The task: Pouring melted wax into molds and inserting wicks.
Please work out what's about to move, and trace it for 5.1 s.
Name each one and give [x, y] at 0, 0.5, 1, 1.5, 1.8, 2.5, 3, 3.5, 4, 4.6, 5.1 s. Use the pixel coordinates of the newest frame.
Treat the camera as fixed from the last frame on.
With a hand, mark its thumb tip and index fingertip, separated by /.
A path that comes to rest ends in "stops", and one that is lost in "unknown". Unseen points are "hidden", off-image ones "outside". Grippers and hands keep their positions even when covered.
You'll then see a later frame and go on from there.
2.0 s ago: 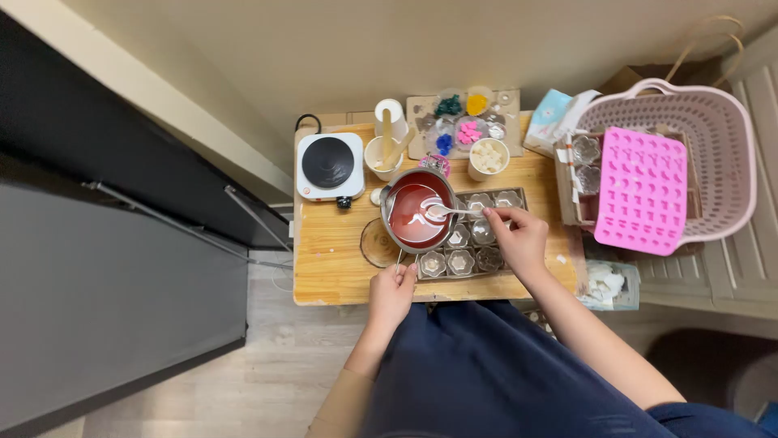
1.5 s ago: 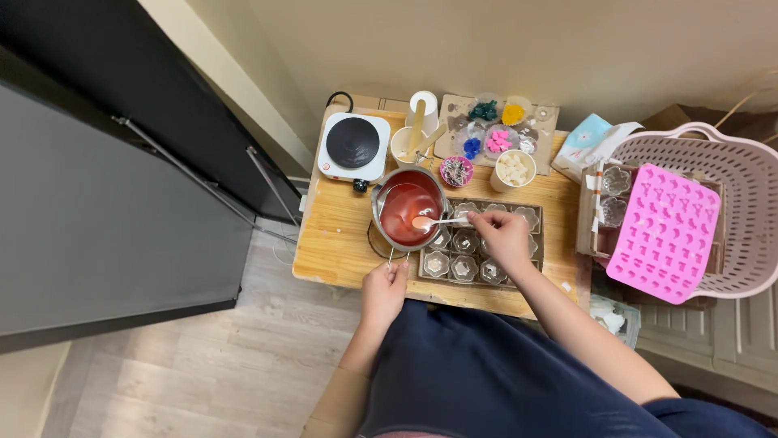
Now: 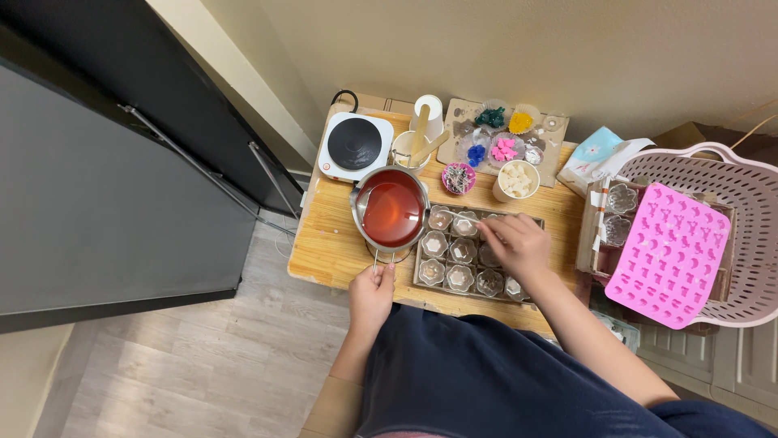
steel wax melting pot: [390, 208] [412, 210] [429, 210] [423, 208] [414, 204] [422, 206] [450, 206] [468, 207] [465, 206] [450, 201] [460, 205]
white plastic spoon: [457, 215] [460, 212] [455, 226] [470, 223] [488, 227] [505, 222] [496, 220] [489, 227] [510, 228] [519, 239] [529, 228]
left hand: [392, 265]/[392, 282] [409, 266]/[406, 283] [421, 265]/[417, 281] [417, 263]/[413, 280] [409, 261]/[408, 275] [415, 262]/[413, 277] [437, 260]/[429, 278] [450, 261]/[443, 277] [447, 260]/[442, 275] [435, 256]/[427, 271] [444, 259]/[436, 276]
right hand: [481, 225]/[485, 224] [491, 218]/[495, 216] [488, 221]/[488, 235] [507, 221]/[505, 236] [522, 230]/[520, 245] [531, 233]/[535, 233] [530, 229]/[532, 229] [525, 231]/[523, 244] [551, 236]/[544, 249] [541, 256]/[545, 255] [559, 246]/[561, 246]

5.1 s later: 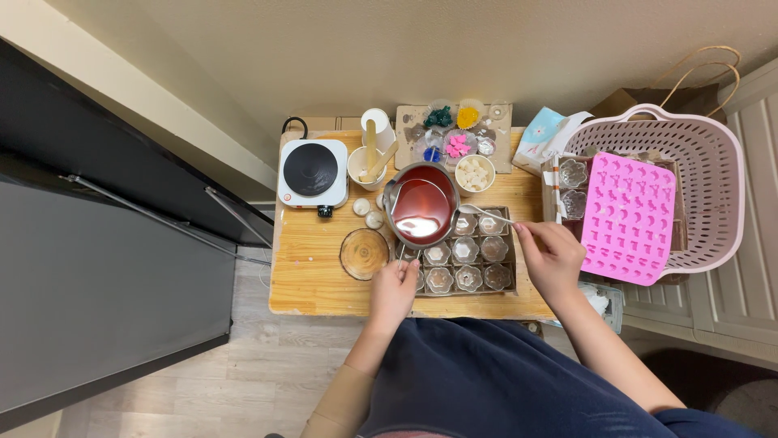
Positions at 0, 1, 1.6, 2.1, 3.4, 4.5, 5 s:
steel wax melting pot: [422, 204] [448, 206] [437, 201] [421, 203] [375, 227] [363, 228] [369, 228]
white plastic spoon: [489, 214] [478, 225] [513, 223] [513, 225] [404, 232] [431, 241] [434, 242]
left hand: [417, 260]/[414, 279] [437, 261]/[432, 276] [428, 258]/[425, 275] [416, 259]/[413, 277] [384, 282]/[386, 297] stops
right hand: [520, 226]/[522, 225] [514, 228]/[511, 239] [552, 231]/[550, 242] [535, 241]/[538, 241] [431, 218]/[435, 227] [452, 242]/[455, 241] [462, 242]/[464, 240]

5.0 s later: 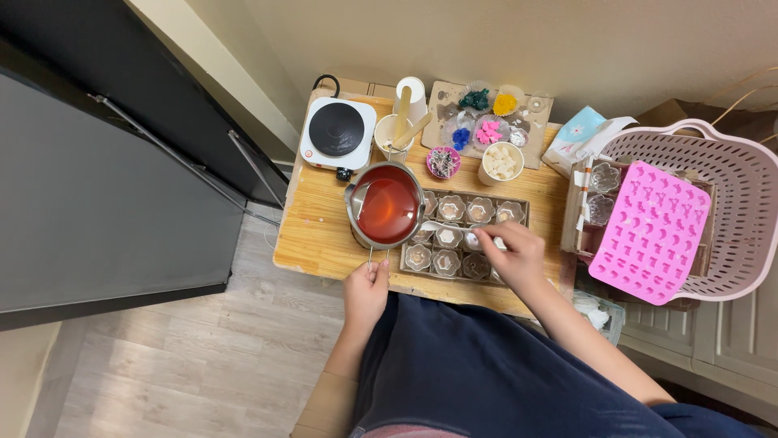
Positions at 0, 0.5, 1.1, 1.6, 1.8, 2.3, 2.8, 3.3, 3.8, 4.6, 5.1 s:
steel wax melting pot: [385, 204] [400, 204] [407, 207] [401, 201] [397, 200] [403, 201] [426, 205] [444, 209] [448, 207] [435, 201] [445, 205]
white plastic spoon: [450, 227] [442, 208] [434, 220] [461, 224] [474, 235] [470, 238] [483, 218] [474, 224] [481, 228] [502, 250] [514, 235]
left hand: [387, 261]/[386, 278] [397, 261]/[393, 277] [402, 262]/[399, 279] [397, 259]/[395, 274] [394, 257]/[391, 272] [397, 258]/[394, 272] [416, 261]/[410, 278] [429, 264]/[420, 280] [432, 262]/[425, 276] [421, 256]/[413, 274] [429, 259]/[419, 277]
right hand: [478, 232]/[480, 231] [471, 209]/[475, 208] [466, 210]/[467, 226] [498, 221]/[496, 234] [505, 234]/[507, 242] [493, 249]/[498, 249] [517, 227]/[520, 227] [507, 222]/[509, 229] [518, 228]/[514, 243] [522, 265]/[526, 262] [544, 252]/[547, 253]

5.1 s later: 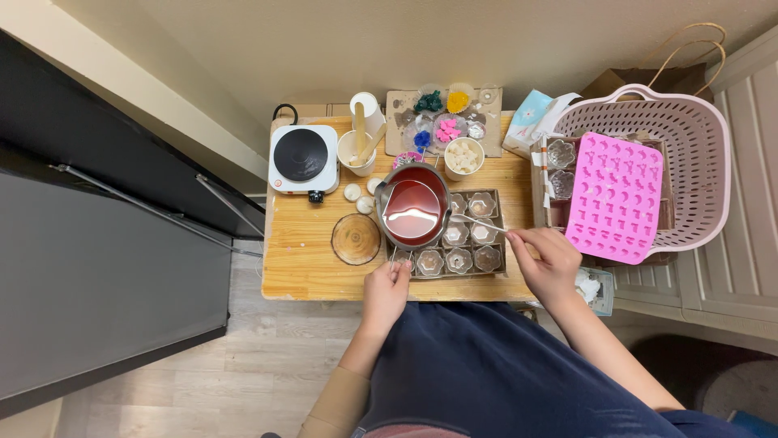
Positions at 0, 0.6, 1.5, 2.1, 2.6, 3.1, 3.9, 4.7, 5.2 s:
steel wax melting pot: [413, 206] [440, 207] [425, 201] [406, 204] [395, 210] [388, 216] [376, 221] [375, 223] [392, 225]
white plastic spoon: [480, 223] [470, 226] [505, 238] [500, 228] [432, 218] [420, 229] [429, 242] [435, 256] [419, 230]
left hand: [408, 261]/[402, 280] [429, 262]/[422, 278] [416, 258]/[411, 272] [402, 261]/[400, 278] [396, 267]/[395, 283] [390, 272]/[390, 287] [378, 277]/[376, 294] [375, 279]/[374, 295] [388, 281]/[385, 299]
right hand: [511, 233]/[514, 233] [500, 226]/[503, 233] [541, 246]/[537, 255] [526, 239]/[531, 240] [461, 215]/[466, 215] [448, 220]/[451, 227] [461, 234]/[462, 248] [460, 262]/[465, 261] [452, 230]/[456, 230]

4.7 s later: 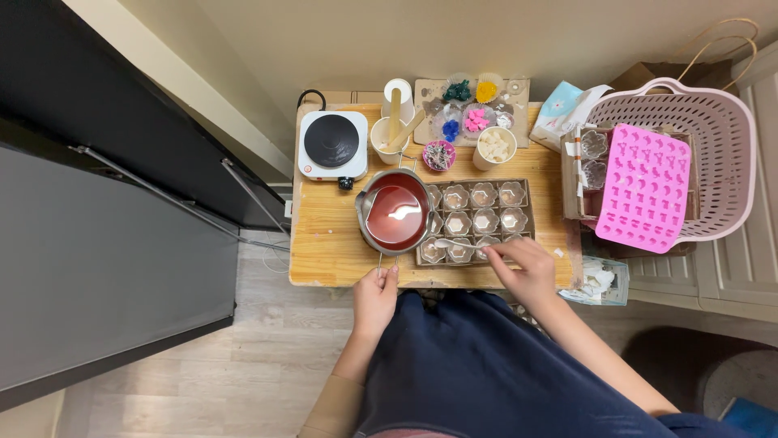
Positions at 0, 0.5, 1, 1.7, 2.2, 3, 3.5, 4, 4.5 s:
steel wax melting pot: [395, 212] [414, 213] [416, 212] [412, 210] [412, 209] [427, 213] [446, 211] [456, 208] [447, 203]
white plastic spoon: [461, 245] [445, 218] [443, 225] [468, 232] [486, 251] [461, 220] [466, 228] [491, 229] [517, 251]
left hand: [395, 267]/[393, 283] [409, 270]/[405, 288] [409, 268]/[404, 285] [407, 265]/[401, 282] [404, 264]/[398, 282] [415, 267]/[409, 283] [429, 265]/[424, 278] [438, 262]/[431, 275] [432, 257]/[424, 272]
right hand: [486, 250]/[491, 249] [478, 218]/[482, 218] [474, 218]/[475, 229] [505, 231]/[501, 243] [510, 258]/[515, 258] [492, 222]/[496, 223] [500, 225]/[499, 235] [530, 230]/[526, 242] [554, 257]/[549, 267]

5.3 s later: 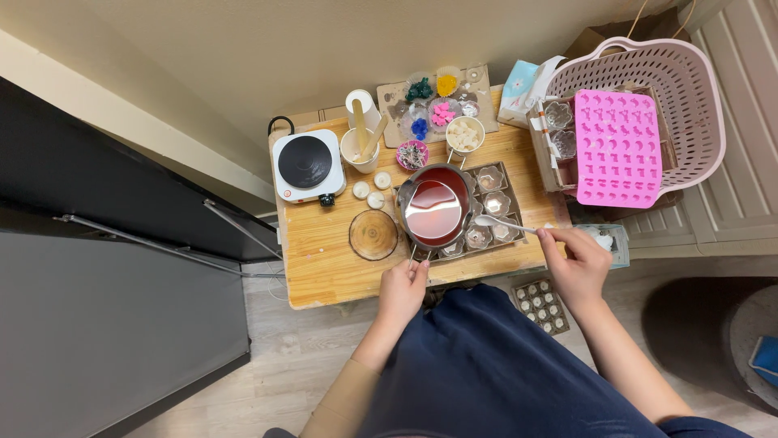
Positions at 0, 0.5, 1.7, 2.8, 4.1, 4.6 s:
steel wax melting pot: [435, 207] [454, 210] [451, 199] [386, 184] [310, 154] [311, 154]
white plastic spoon: [506, 224] [488, 219] [529, 230] [529, 217] [376, 138] [387, 139]
left hand: [427, 262]/[422, 276] [442, 264]/[435, 279] [440, 253]/[434, 269] [394, 242]/[397, 259] [334, 196]/[341, 210] [337, 198]/[347, 204]
right hand: [543, 231]/[547, 230] [524, 218]/[524, 220] [568, 234]/[562, 245] [561, 217]/[566, 220] [388, 132]/[394, 129] [405, 122]/[412, 124]

